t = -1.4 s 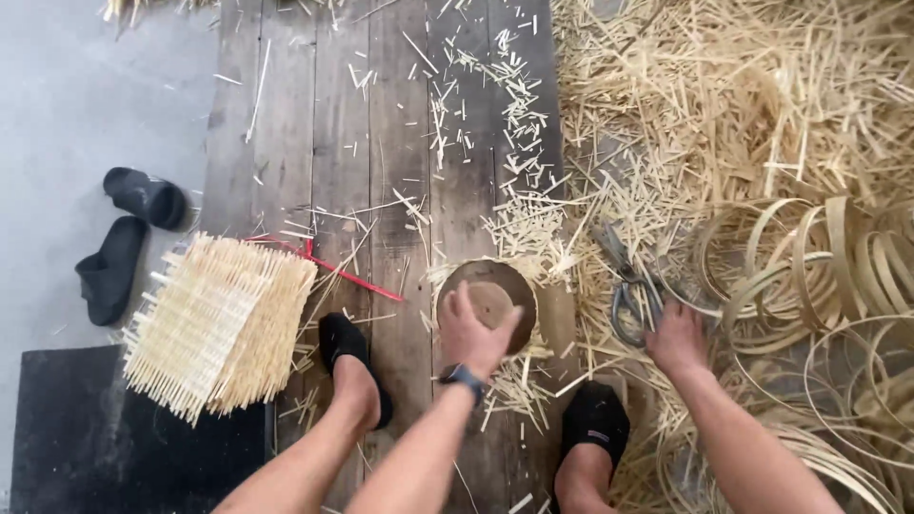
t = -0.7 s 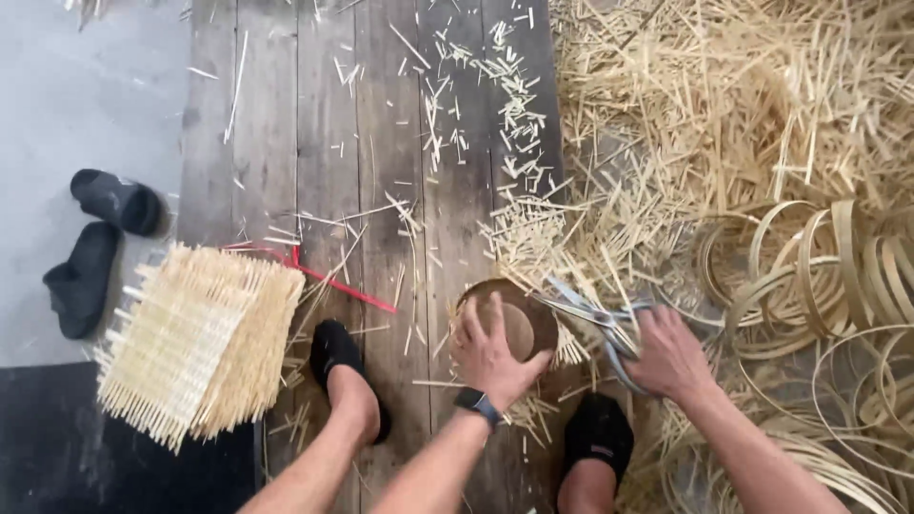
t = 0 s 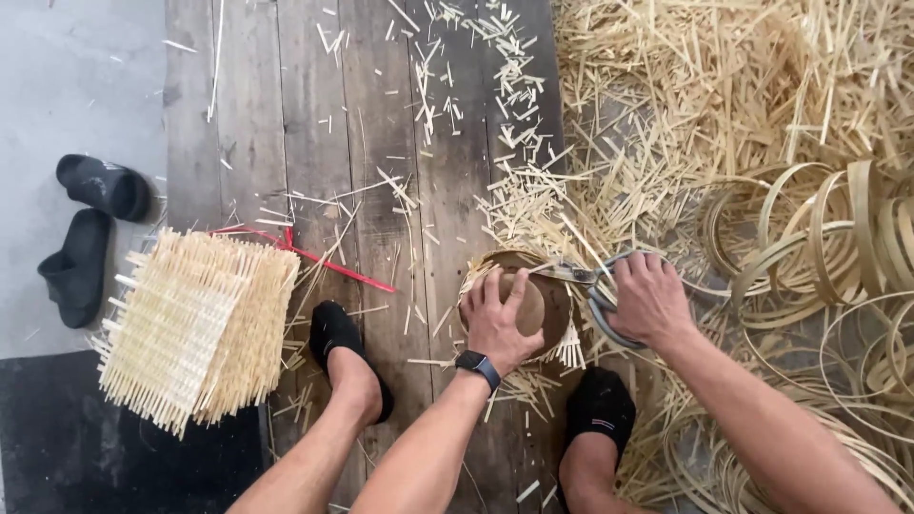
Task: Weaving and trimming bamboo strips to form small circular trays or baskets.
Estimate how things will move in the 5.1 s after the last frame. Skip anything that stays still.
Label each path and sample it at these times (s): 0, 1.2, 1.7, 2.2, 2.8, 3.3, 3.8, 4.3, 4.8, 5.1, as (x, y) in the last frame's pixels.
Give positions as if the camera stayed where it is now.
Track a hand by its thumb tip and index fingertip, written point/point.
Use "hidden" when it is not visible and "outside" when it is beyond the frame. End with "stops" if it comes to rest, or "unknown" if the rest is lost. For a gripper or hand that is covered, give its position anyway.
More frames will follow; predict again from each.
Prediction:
large metal scissors: (596, 286) (596, 282) (601, 283) (595, 280) (579, 283) (579, 283) (572, 281) (578, 283) (580, 280) (590, 281)
round wooden mold: (517, 304) (506, 300) (503, 299) (499, 297) (511, 306) (507, 303) stops
round woven bamboo tray: (518, 307) (507, 301) (506, 300) (501, 297) (511, 306) (507, 305) stops
left hand: (538, 333)/(525, 267) (535, 324)/(483, 264) (517, 337)/(508, 266) (531, 325)/(496, 262) (516, 352)/(532, 287) (525, 340)/(520, 276) (525, 337)/(514, 276) (516, 349)/(516, 276) (519, 346)/(513, 277) (503, 347)/(514, 280)
right hand: (604, 298)/(629, 265) (622, 287)/(636, 280) (611, 290)/(634, 276) (611, 293)/(629, 274) (582, 295)/(616, 271) (581, 297)/(616, 272) (587, 296)/(615, 271) (584, 293)/(615, 271) (589, 299)/(618, 272) (625, 294)/(626, 287)

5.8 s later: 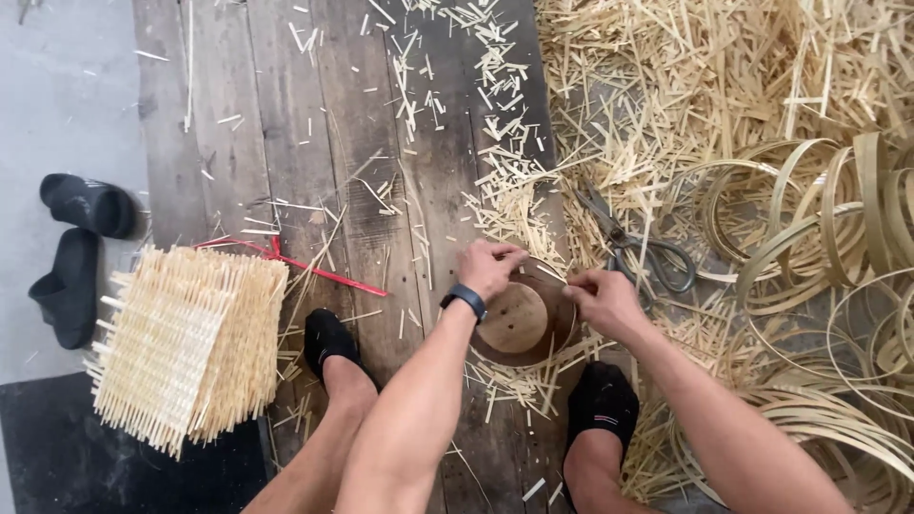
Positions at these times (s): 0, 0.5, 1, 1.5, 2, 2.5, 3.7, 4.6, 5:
round wooden mold: (518, 313) (522, 309) (519, 318) (514, 316) (544, 319) (574, 324) (511, 293) hidden hidden
round woven bamboo tray: (521, 311) (525, 309) (522, 321) (515, 319) (530, 302) (485, 309) outside stops
woven bamboo mat: (160, 354) (160, 354) (160, 354) (160, 354) (160, 354) (160, 354) (160, 354) (426, 280) (501, 300)
left hand: (525, 256)/(518, 251) (478, 253)/(471, 248) (471, 304)/(467, 305) (498, 351)/(499, 344) (519, 320)/(507, 296) (426, 289)/(448, 299) (309, 277)/(283, 257) (454, 349)/(459, 343) (441, 302)/(418, 294)
right hand: (568, 290)/(572, 285) (572, 306)/(585, 320) (574, 317)/(576, 316) (564, 327)/(570, 324) (522, 344)/(565, 302) (592, 349)/(593, 302) (551, 309)/(548, 319) (595, 274)/(555, 287) (560, 288)/(566, 283)

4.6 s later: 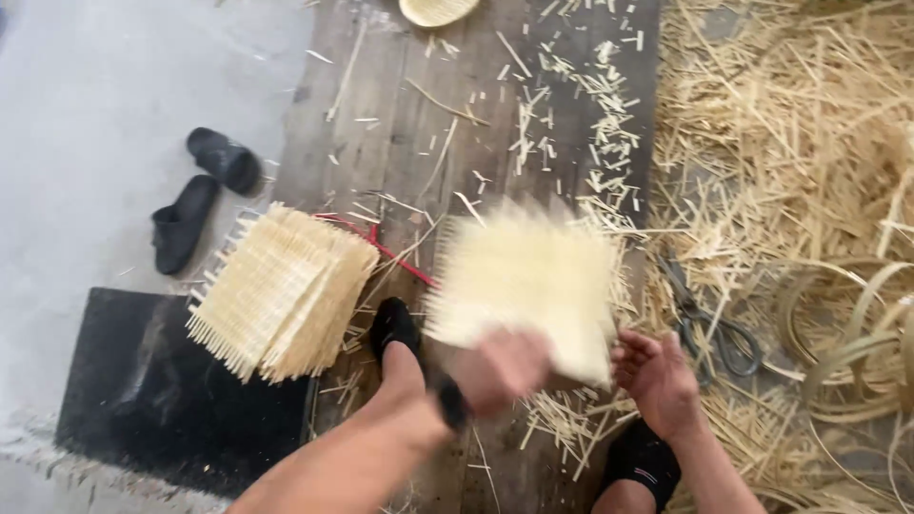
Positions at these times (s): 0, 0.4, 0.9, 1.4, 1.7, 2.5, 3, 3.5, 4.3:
woven bamboo mat: (524, 293) (566, 334) (564, 328) (572, 323) stops
bamboo rim hoop: hidden hidden hidden hidden outside (638, 394) (642, 441) (614, 313) (590, 309)
left hand: (531, 362)/(537, 357) (502, 323)/(481, 309) (506, 318)/(496, 309) (465, 306)/(447, 291) (474, 300)/(460, 285) (606, 309)/(624, 346) (609, 285)/(593, 353) (522, 268)/(554, 285) (509, 270)/(518, 295)
right hand: (670, 333)/(624, 336) (623, 340)/(627, 337) (645, 340)/(657, 332) outside outside (645, 352)/(650, 324) (632, 355)/(618, 342) (602, 387)/(602, 384) (695, 312)/(676, 295)

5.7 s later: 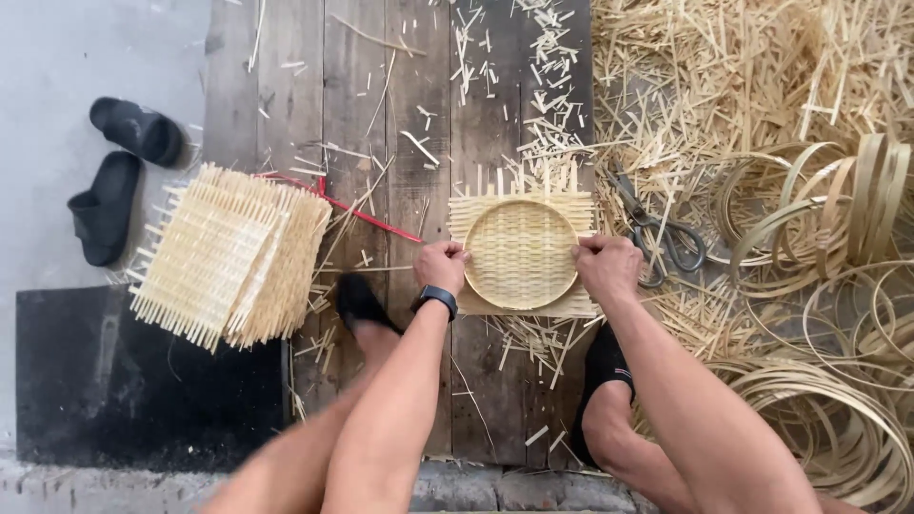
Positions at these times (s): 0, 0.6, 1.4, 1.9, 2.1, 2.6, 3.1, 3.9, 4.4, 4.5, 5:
round wooden mold: hidden hidden hidden hidden hidden hidden hidden hidden (545, 241) (526, 262) (526, 282)
woven bamboo mat: (523, 253) (523, 253) (523, 256) (526, 261) (527, 261) (529, 254) (530, 254) (522, 244) (575, 239) (558, 270) (556, 274)
bamboo rim hoop: (521, 254) (522, 255) (528, 266) (531, 268) (531, 269) (535, 268) (533, 266) (522, 260) (554, 239) (532, 268) (528, 282)
left hand: (467, 253)/(460, 249) (469, 255)/(461, 252) (524, 216)/(526, 207) (527, 215)/(525, 208) (526, 214)/(526, 204) (525, 211)/(524, 210) (515, 208)/(522, 207) (512, 201)/(508, 204) (545, 261)/(543, 231) (531, 310)/(542, 301) (546, 313)/(551, 250)
right hand: (576, 248)/(584, 242) (577, 249)/(586, 245) (518, 311)/(515, 332) (525, 317)/(526, 321) (527, 314)/(529, 310) (521, 316)/(520, 335) (528, 319)/(528, 339) (536, 206)/(538, 203) (713, 276)/(711, 289) (677, 279)/(678, 279) (643, 277)/(658, 255)

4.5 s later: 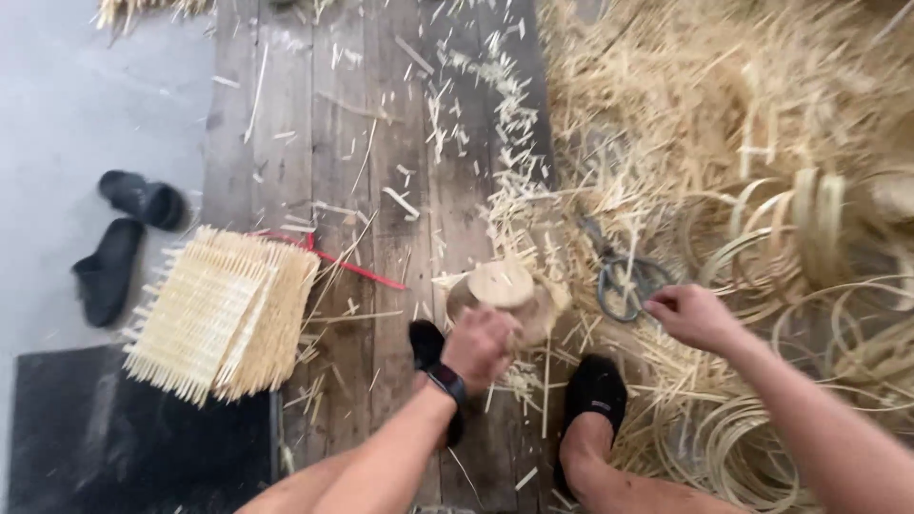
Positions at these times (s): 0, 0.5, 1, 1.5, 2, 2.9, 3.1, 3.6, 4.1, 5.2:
large metal scissors: (620, 268) (608, 267) (618, 331) (582, 300) (584, 292) (587, 289) (589, 287) (580, 278) (585, 281) (571, 280)
round wooden mold: (501, 298) (505, 318) (494, 294) (503, 290) (507, 293) (505, 298) (508, 297) (512, 294) (511, 297) (509, 303)
woven bamboo mat: (517, 303) (513, 321) (501, 293) (504, 292) (508, 294) stops
left hand: (509, 344)/(517, 335) (526, 347)/(526, 287) (530, 303)/(487, 263) (534, 300)/(470, 271) (533, 308)/(486, 257) (532, 320)/(494, 256) (529, 327)/(508, 258) (534, 328)/(513, 260) (533, 326)/(511, 260) (526, 337)/(528, 285)
right hand: (648, 309)/(651, 309) (623, 309)/(637, 288) (602, 348)/(624, 352) (584, 317)/(611, 310) (592, 299)/(615, 291) (600, 293)/(618, 291) (602, 292)/(616, 279) (601, 301)/(611, 271) (588, 289)/(612, 276) (592, 296)/(607, 282)

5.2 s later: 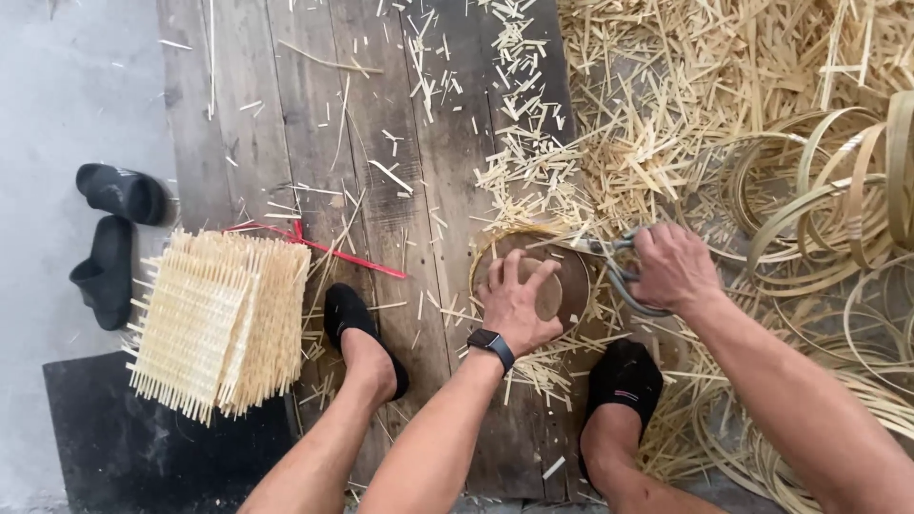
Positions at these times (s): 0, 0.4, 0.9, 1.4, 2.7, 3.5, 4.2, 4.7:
large metal scissors: (607, 254) (602, 255) (601, 258) (585, 255) (683, 219) stops
round wooden mold: (533, 288) (534, 294) (537, 301) (532, 304) (550, 315) (554, 316) (553, 319) (554, 271)
woven bamboo mat: (531, 286) (534, 292) (537, 298) (532, 302) (554, 311) (559, 313) (556, 318) (557, 276)
bamboo rim hoop: (531, 286) (534, 293) (537, 300) (532, 303) (554, 311) (559, 313) (556, 318) (557, 276)
left hand: (553, 325)/(553, 267) (549, 341)/(563, 286) (543, 345)/(569, 298) (546, 344)/(557, 332) (538, 277)/(534, 263) (541, 252)/(533, 257) (506, 299)/(498, 294) (503, 298)/(519, 300)
right hand: (633, 269)/(651, 251) (618, 269)/(645, 242) (621, 267)/(642, 236) (621, 262)/(638, 231) (594, 278)/(598, 275) (595, 281)/(600, 281) (612, 308)/(617, 307) (611, 302)/(603, 299)

